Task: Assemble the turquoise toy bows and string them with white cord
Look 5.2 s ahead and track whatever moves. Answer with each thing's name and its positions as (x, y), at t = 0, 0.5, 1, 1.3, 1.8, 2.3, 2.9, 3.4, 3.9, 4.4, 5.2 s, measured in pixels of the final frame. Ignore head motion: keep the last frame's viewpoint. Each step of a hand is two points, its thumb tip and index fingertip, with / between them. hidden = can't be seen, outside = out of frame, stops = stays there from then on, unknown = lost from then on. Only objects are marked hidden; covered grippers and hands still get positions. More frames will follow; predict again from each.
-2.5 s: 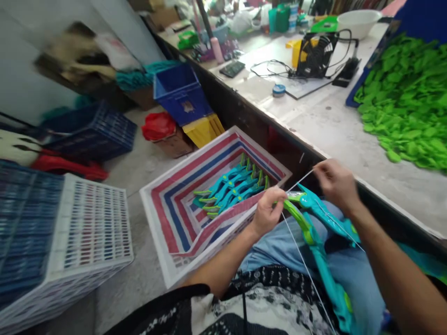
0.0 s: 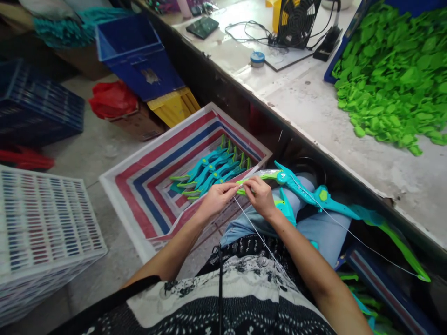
turquoise toy bow: (292, 220) (293, 225) (310, 256) (319, 254) (290, 241) (294, 240) stops
turquoise toy bow: (322, 198) (322, 198) (329, 195) (328, 199) (332, 202) (332, 203) (334, 201) (338, 197) (325, 206) (332, 209) (333, 210)
white cord: (264, 242) (263, 243) (281, 271) stops
white cord: (356, 237) (356, 237) (356, 237) (356, 237) (356, 237) (356, 237) (370, 250) (356, 242) (326, 241) (324, 222) (323, 219)
left hand: (243, 188)/(243, 190) (241, 188)/(243, 189) (233, 190)/(233, 190) (273, 171)/(270, 165) (253, 200)/(250, 192) (299, 175)/(298, 174) (322, 175)/(315, 176) (318, 190)/(306, 192) (278, 176)/(271, 178) (268, 150)/(267, 152) (270, 148)/(270, 151)
right hand: (244, 185)/(240, 188) (241, 187)/(239, 189) (284, 188)/(287, 183) (300, 199)/(305, 187) (302, 197)/(308, 190) (303, 197)/(309, 190) (312, 197)/(311, 193) (314, 187)/(309, 190) (305, 196)/(307, 181) (314, 202)/(310, 189) (314, 202)/(309, 190)

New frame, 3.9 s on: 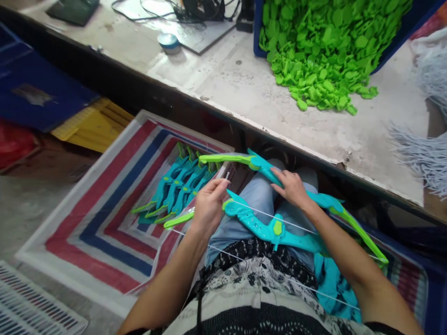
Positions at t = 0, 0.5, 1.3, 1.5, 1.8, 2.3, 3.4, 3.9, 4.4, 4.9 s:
turquoise toy bow: (293, 187) (299, 189) (300, 190) (300, 190) (297, 198) (273, 185) (282, 194) (287, 195) (289, 195) (290, 195)
white cord: (297, 226) (289, 211) (287, 209) (287, 209) (279, 218) (252, 208) (206, 168) (210, 165) (212, 162) (233, 185)
left hand: (231, 182)/(228, 185) (211, 156)/(213, 158) (212, 153)/(215, 155) (214, 152)/(213, 153) (215, 159)/(212, 156) (212, 167)/(211, 163) (198, 157)/(198, 159) (207, 159)/(208, 163) (208, 158)/(207, 164) (219, 165)/(218, 168)
right hand: (273, 185)/(271, 169) (281, 189)/(275, 177) (281, 189)/(275, 178) (280, 189)/(275, 178) (277, 194)/(273, 180) (209, 160)/(209, 161) (209, 162)/(209, 166) (211, 161)/(204, 159) (210, 160)/(209, 164) (220, 163)/(219, 169)

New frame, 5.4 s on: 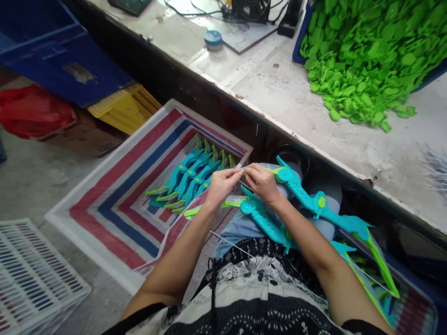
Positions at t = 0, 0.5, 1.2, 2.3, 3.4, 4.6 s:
turquoise toy bow: (285, 236) (285, 236) (294, 226) (289, 222) (289, 236) (231, 224)
turquoise toy bow: (320, 206) (322, 205) (327, 202) (315, 212) (306, 225) (237, 216)
white cord: (237, 248) (237, 248) (237, 248) (237, 248) (302, 207) (255, 190)
white cord: (353, 263) (274, 203) (274, 203) (274, 203) (310, 192) hidden
left hand: (243, 172)/(244, 174) (211, 202)/(214, 201) (284, 224)/(284, 217) (274, 217)/(284, 209) (279, 228)/(300, 219) (221, 219)/(227, 209)
right hand: (245, 172)/(241, 174) (275, 185)/(276, 181) (318, 196)/(312, 186) (304, 205)/(300, 190) (328, 202)/(323, 200) unknown

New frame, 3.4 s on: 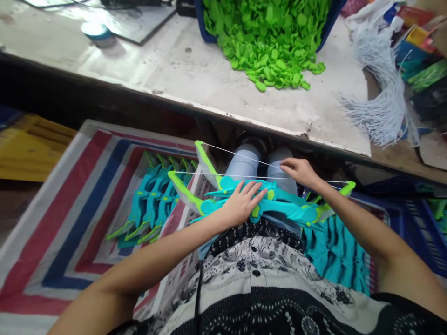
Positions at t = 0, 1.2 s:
turquoise toy bow: (257, 208) (201, 222)
turquoise toy bow: (271, 193) (204, 213)
white cord: (258, 178) (211, 181)
left hand: (248, 206)/(263, 190) (187, 222)/(193, 211)

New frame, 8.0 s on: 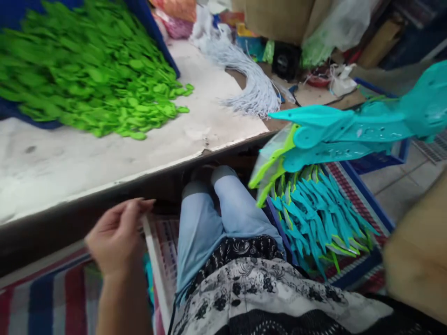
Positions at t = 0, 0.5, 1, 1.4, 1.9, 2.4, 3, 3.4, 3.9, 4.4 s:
turquoise toy bow: hidden (193, 207) (206, 204) (205, 195) stops
turquoise toy bow: hidden (195, 193) (228, 225) stops
small green plastic cap: hidden hidden hidden hidden hidden (177, 128) (175, 128) (184, 130) (177, 136) (205, 192)
left hand: (137, 202)/(138, 200) (99, 210)/(115, 203) (212, 210)/(207, 191) (211, 206)/(216, 182) (208, 192)/(199, 181) (206, 191)/(201, 180) (204, 188)/(202, 180) (204, 187)/(203, 180) (200, 186)/(205, 186) (200, 184)/(204, 188)

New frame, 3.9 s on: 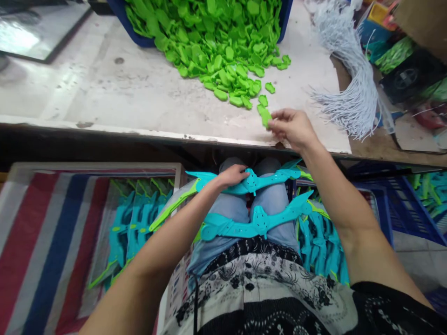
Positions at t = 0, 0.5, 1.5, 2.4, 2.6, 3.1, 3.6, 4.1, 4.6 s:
turquoise toy bow: (259, 222) (259, 222) (259, 222) (261, 226) (260, 224) (258, 222) (249, 217) (247, 216) (245, 216)
small green plastic cap: (266, 118) (251, 181) stops
small green plastic cap: (263, 100) (263, 100) (261, 110) (265, 225) (264, 227) (264, 227) (261, 220) (263, 217) hidden
pair of white cords: hidden hidden hidden hidden hidden hidden hidden (373, 128) (367, 163)
left hand: (249, 173)/(251, 174) (251, 171)/(251, 177) (251, 172)/(249, 165) (269, 214)/(261, 216) (271, 219)/(261, 219) (266, 220)/(258, 218) (260, 211)/(253, 211) (260, 210)/(255, 205) (267, 213)/(265, 199)
right hand: (263, 127)/(265, 125) (251, 182)/(252, 180) (258, 108)/(262, 108) (266, 222)/(264, 224) (265, 223)/(263, 225) (256, 225)/(259, 214) (369, 137)/(363, 140) (365, 134)/(375, 132) (358, 184)/(362, 187)

